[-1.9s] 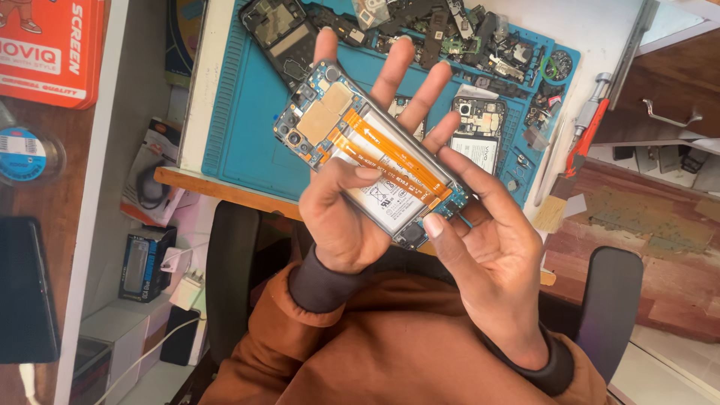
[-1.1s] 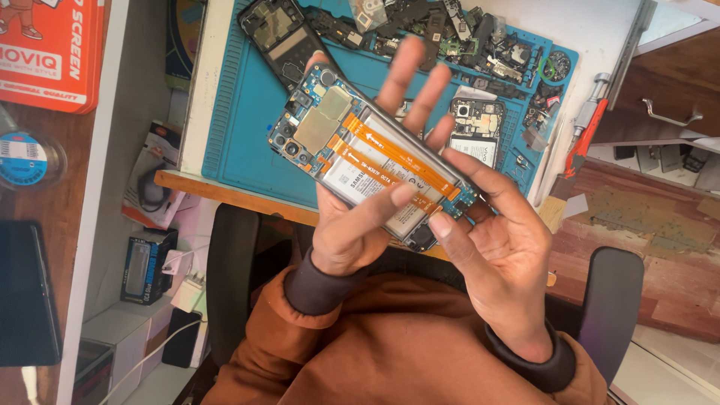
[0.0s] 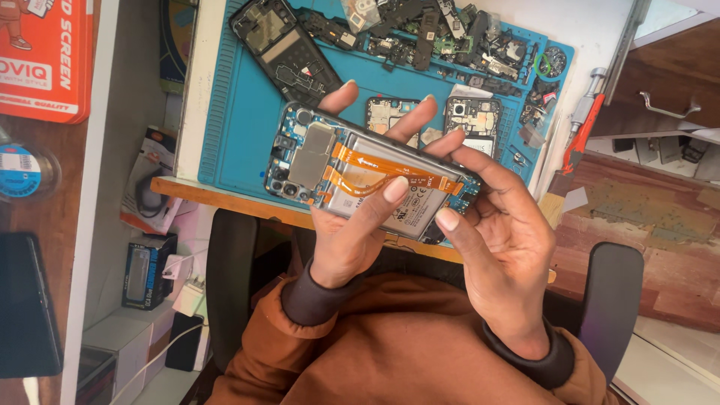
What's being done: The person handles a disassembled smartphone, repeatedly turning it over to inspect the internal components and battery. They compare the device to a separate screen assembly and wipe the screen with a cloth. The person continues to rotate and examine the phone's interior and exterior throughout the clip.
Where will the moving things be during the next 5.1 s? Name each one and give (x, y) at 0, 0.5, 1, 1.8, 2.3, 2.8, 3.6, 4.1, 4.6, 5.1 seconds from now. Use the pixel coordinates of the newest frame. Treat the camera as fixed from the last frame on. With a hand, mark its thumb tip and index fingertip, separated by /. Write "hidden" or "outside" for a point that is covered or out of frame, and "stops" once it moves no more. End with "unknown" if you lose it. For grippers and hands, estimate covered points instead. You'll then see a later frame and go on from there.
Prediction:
opened Samsung smartphone with orange flex cables and black screen: (370, 173) (373, 176) (369, 175) (353, 165) (353, 162) (360, 161) (357, 160) (399, 130) (400, 134) (394, 137)
left hand: (399, 182)/(350, 82) (406, 184)/(352, 93) (402, 183)/(348, 91) (391, 176)/(340, 63) (378, 168)/(338, 64) (393, 173)/(352, 65) (389, 164)/(322, 65) (435, 149)/(334, 46) (440, 158)/(337, 42) (445, 163)/(338, 63)
right hand: (444, 213)/(465, 150) (447, 213)/(464, 151) (447, 217)/(461, 151) (422, 231)/(428, 171) (433, 224)/(428, 176) (428, 221)/(431, 173) (429, 221)/(428, 171) (466, 193)/(407, 191) (472, 207)/(399, 208) (437, 231)/(419, 207)

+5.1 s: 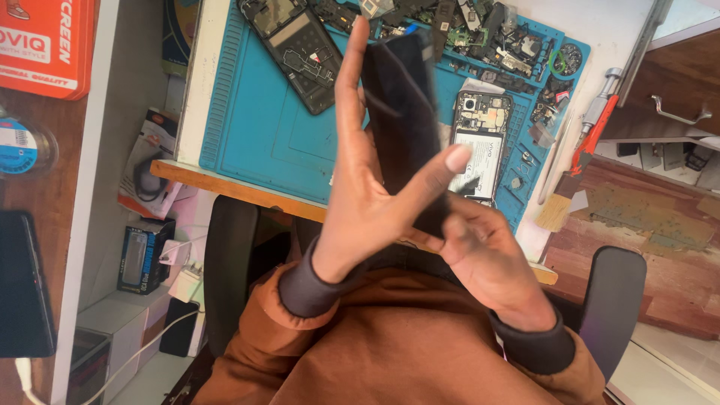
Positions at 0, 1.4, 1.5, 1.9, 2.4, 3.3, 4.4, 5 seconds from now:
opened Samsung smartphone with orange flex cables and black screen: (407, 129) (358, 149) (356, 152) (349, 157) (352, 158) (375, 135) (373, 130) (384, 130)
left hand: (461, 158)/(356, 47) (397, 174)/(319, 30) (400, 170)/(315, 25) (371, 183)/(311, 31) (369, 184)/(319, 39) (406, 179)/(307, 80) (419, 175)/(304, 69) (409, 175)/(342, 79)
right hand: (445, 228)/(428, 203) (427, 219)/(423, 178) (428, 222)/(423, 178) (417, 228)/(411, 190) (418, 224)/(412, 189) (428, 210)/(428, 165) (428, 203)/(428, 167) (412, 227)/(428, 145)

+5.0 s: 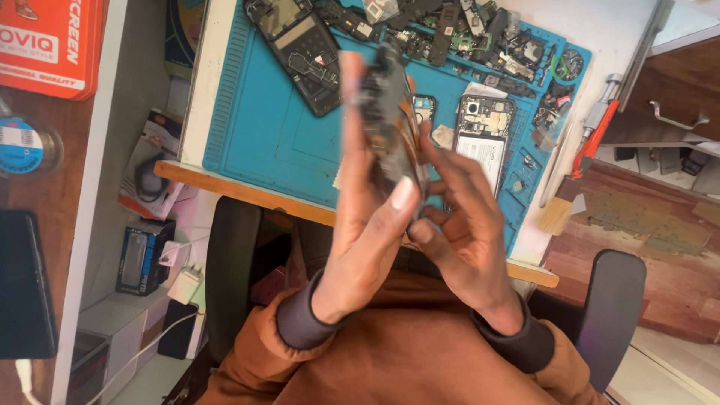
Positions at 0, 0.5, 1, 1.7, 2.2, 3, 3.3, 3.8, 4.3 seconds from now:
opened Samsung smartphone with orange flex cables and black screen: (391, 133) (410, 154) (420, 161) (412, 169) (413, 171) (401, 175) (405, 177) stops
left hand: (416, 178)/(352, 81) (419, 158)/(343, 54) (380, 139)/(383, 96) (455, 165)/(422, 93) (456, 166)/(424, 108) (440, 177)/(427, 111) (441, 173)/(422, 103) (418, 136)/(372, 51) (395, 131)/(395, 94)
right hand: (416, 230)/(434, 148) (471, 195)/(395, 190) (477, 195)/(400, 186) (466, 206)/(406, 202) (461, 212)/(404, 200) (456, 217)/(397, 186) (449, 216)/(396, 184) (457, 206)/(386, 210) (465, 206)/(386, 209)

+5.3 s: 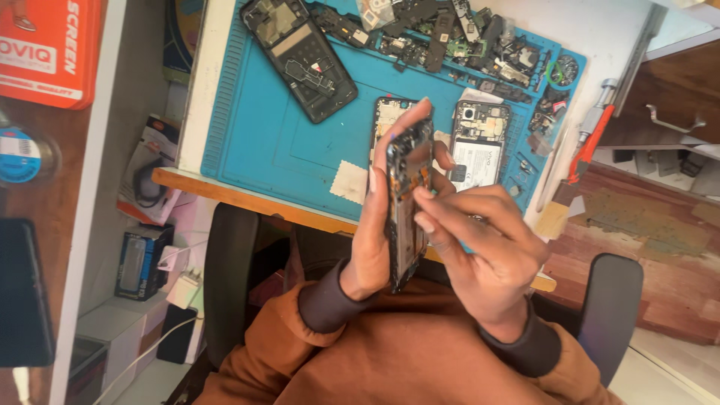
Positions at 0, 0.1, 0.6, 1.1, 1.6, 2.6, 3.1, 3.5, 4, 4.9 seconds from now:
left hand: (363, 166)/(417, 113) (370, 172)/(419, 116) (387, 177)/(425, 115) (404, 183)/(431, 116) (428, 173)/(426, 110) (426, 169)/(412, 100) (423, 171)/(417, 107) stops
right hand: (417, 217)/(428, 190) (417, 219)/(427, 193) (422, 214)/(433, 191) (435, 211)/(436, 195) (436, 216)/(439, 183) (433, 213)/(435, 188) (430, 215)/(432, 193) stops

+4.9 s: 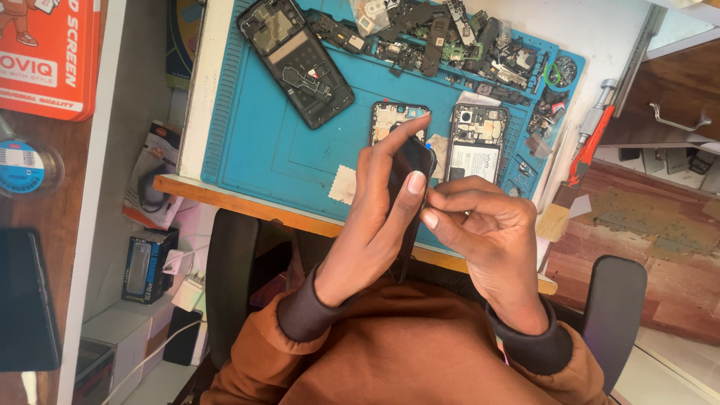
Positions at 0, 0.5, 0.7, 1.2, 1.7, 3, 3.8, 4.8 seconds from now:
opened Samsung smartphone with orange flex cables and black screen: (409, 205) (408, 200) (408, 201) (407, 199) (405, 198) (406, 180) (420, 185) (416, 184)
left hand: (418, 176)/(417, 121) (420, 177)/(394, 115) (419, 176)/(394, 111) (421, 176)/(396, 110) (416, 176)/(394, 112) (371, 150)/(376, 118) (382, 143)/(394, 133) (415, 198)/(438, 146)
right hand: (429, 221)/(432, 199) (430, 220)/(435, 199) (430, 219)/(435, 198) (430, 219)/(435, 198) (429, 218)/(432, 194) (440, 193)/(438, 154) (463, 196)/(457, 158) (474, 183)/(487, 151)

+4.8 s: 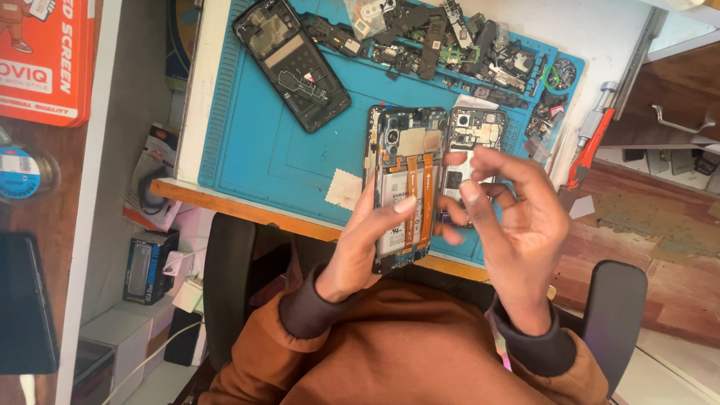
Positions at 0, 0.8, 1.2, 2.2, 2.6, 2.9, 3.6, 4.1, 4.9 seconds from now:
opened Samsung smartphone with orange flex cables and black screen: (407, 188) (422, 162) (417, 163) (447, 153) (449, 156) (446, 156) (430, 164) (410, 165) (408, 166)
left hand: (405, 202)/(429, 150) (394, 158)/(383, 137) (388, 150)/(385, 134) (422, 218)/(417, 204) (413, 215)/(418, 204) (411, 219)/(417, 205) (371, 139)/(421, 119) (358, 117)/(399, 73) (365, 122)/(399, 71)
right hand: (465, 186)/(477, 154) (435, 210)/(433, 177) (429, 213)/(435, 174) (452, 194)/(454, 162) (451, 198)/(457, 160) (452, 200)/(455, 163) (463, 194)/(444, 173) (428, 234)/(417, 174) (429, 240)/(420, 172)

